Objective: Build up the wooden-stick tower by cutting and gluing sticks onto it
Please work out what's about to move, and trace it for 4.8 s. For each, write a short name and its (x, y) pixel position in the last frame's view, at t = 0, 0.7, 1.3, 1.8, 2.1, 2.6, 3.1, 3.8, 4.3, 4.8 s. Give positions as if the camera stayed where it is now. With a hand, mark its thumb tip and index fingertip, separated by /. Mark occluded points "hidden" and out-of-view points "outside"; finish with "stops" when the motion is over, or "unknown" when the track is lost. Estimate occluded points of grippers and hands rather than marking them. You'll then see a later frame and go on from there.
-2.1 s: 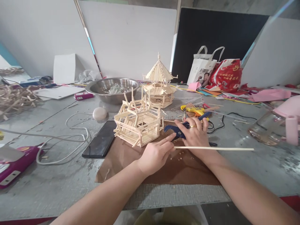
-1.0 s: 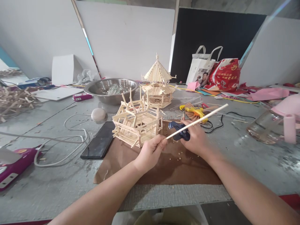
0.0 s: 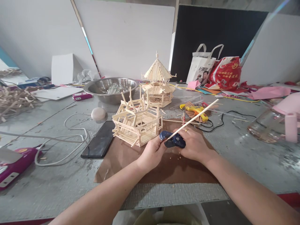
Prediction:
long wooden stick: (192, 121) (193, 120) (191, 118) (191, 118) (190, 117) (192, 118) (191, 118) (201, 125) (201, 128) (202, 129)
left hand: (170, 140)/(168, 151) (170, 141)/(167, 150) (171, 142)/(167, 150) (171, 143)/(167, 151) (169, 143)/(169, 148) (168, 140)/(166, 151) (171, 141)/(168, 151) (172, 144)/(171, 154) (168, 141)/(171, 141) (168, 140)/(169, 138)
right hand: (179, 144)/(173, 135) (178, 145)/(175, 138) (179, 144)/(175, 138) (179, 146)/(175, 139) (180, 146)/(175, 138) (177, 144)/(174, 136) (178, 144)/(176, 139) (176, 144)/(170, 130) (177, 142)/(170, 129) (178, 140)/(169, 128)

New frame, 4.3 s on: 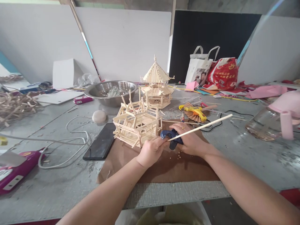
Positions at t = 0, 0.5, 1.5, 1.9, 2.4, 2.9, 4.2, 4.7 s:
long wooden stick: (199, 128) (200, 129) (195, 126) (187, 119) (186, 129) (192, 136) (193, 132) (191, 141)
left hand: (167, 141)/(170, 141) (167, 140)/(168, 139) (164, 139)/(166, 140) (166, 139)/(167, 147) (166, 142)/(165, 146) (166, 143)/(163, 149) (168, 140)/(170, 143) (169, 140)/(170, 144)
right hand: (177, 142)/(169, 129) (177, 140)/(168, 129) (180, 141)/(170, 129) (176, 139)/(178, 129) (173, 139)/(171, 134) (173, 141)/(173, 141) (178, 132)/(174, 131) (176, 136)/(173, 134)

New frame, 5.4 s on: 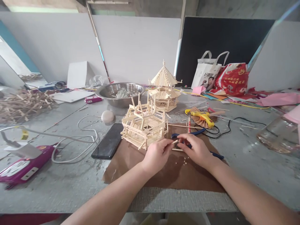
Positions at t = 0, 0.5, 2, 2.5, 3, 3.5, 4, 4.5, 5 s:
short wooden stick piece: (175, 142) (171, 139) (148, 116) (148, 116) (148, 116) (146, 117) (147, 118) (132, 112) (130, 112)
yellow hot glue gun: (202, 116) (202, 116) (202, 116) (202, 116) (202, 116) (202, 116) (202, 116) (201, 115) (192, 115)
left hand: (172, 145)/(175, 145) (168, 142)/(171, 141) (142, 118)/(142, 119) (142, 118)/(142, 119) (142, 118)/(141, 119) (141, 119)/(140, 118) (143, 122)/(145, 121) (130, 113)/(130, 118) (129, 114)/(130, 117)
right hand: (179, 145)/(176, 140) (174, 140)/(175, 141) (152, 116)/(153, 116) (154, 114)/(154, 114) (152, 116)/(154, 117) (149, 117)/(148, 119) (151, 120)/(150, 120) (202, 117)/(207, 120) unknown

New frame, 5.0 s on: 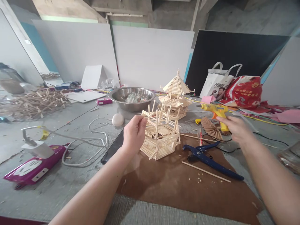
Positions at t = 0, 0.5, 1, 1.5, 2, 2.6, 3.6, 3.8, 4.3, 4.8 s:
short wooden stick piece: (146, 117) (148, 119) (149, 121) (150, 121) stops
yellow hot glue gun: (207, 126) (194, 126) (185, 128) (184, 128) (185, 127) (186, 127) (191, 126) (192, 126) (194, 126) (195, 126)
left hand: (146, 120)/(146, 123) (147, 121)/(148, 124) (147, 123)/(148, 125) (149, 124)/(150, 125) stops

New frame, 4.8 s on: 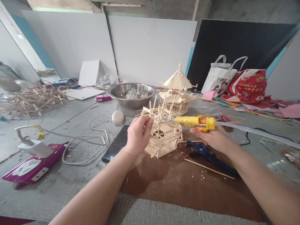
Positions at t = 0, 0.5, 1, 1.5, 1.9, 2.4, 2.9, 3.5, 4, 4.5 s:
short wooden stick piece: (152, 118) (152, 119) (152, 118) (153, 120) (163, 120) stops
yellow hot glue gun: (198, 123) (198, 123) (222, 107) (215, 123) (218, 124) stops
left hand: (151, 121)/(151, 123) (151, 121)/(152, 124) (151, 121)/(151, 123) (152, 122)/(153, 123) (156, 124)/(156, 125) (156, 126)/(158, 125) (151, 127)/(158, 126) stops
right hand: (189, 129)/(190, 128) (190, 129)/(191, 128) (214, 109)/(213, 115) (213, 116)/(217, 121) (175, 120)/(172, 120) (171, 122)/(171, 123) (171, 120)/(171, 122) (170, 121)/(170, 121) (170, 121)/(170, 121) (170, 120)/(171, 119)

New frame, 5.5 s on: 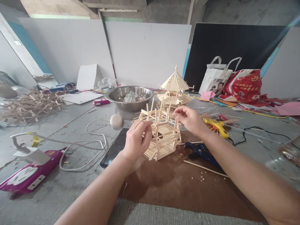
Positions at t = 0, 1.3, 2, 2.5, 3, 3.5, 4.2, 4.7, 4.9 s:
long wooden stick: (206, 169) (206, 169) (206, 169) (206, 169) (206, 169) (206, 169) (205, 163) (164, 124) (164, 124)
left hand: (149, 129)/(154, 126) (151, 134)/(146, 114) (141, 126)/(139, 115) (136, 121)/(136, 116) (132, 122)/(135, 112) (199, 189)/(205, 182) (192, 180)/(194, 178) (139, 126)/(145, 123) (142, 128)/(148, 126)
right hand: (173, 115)/(174, 115) (180, 123)/(177, 117) (181, 131)/(178, 124) (182, 139)/(179, 130) (192, 152)/(196, 153) (198, 150)/(203, 158) (205, 162)/(205, 166) (179, 126)/(173, 126) (177, 126)/(172, 126)

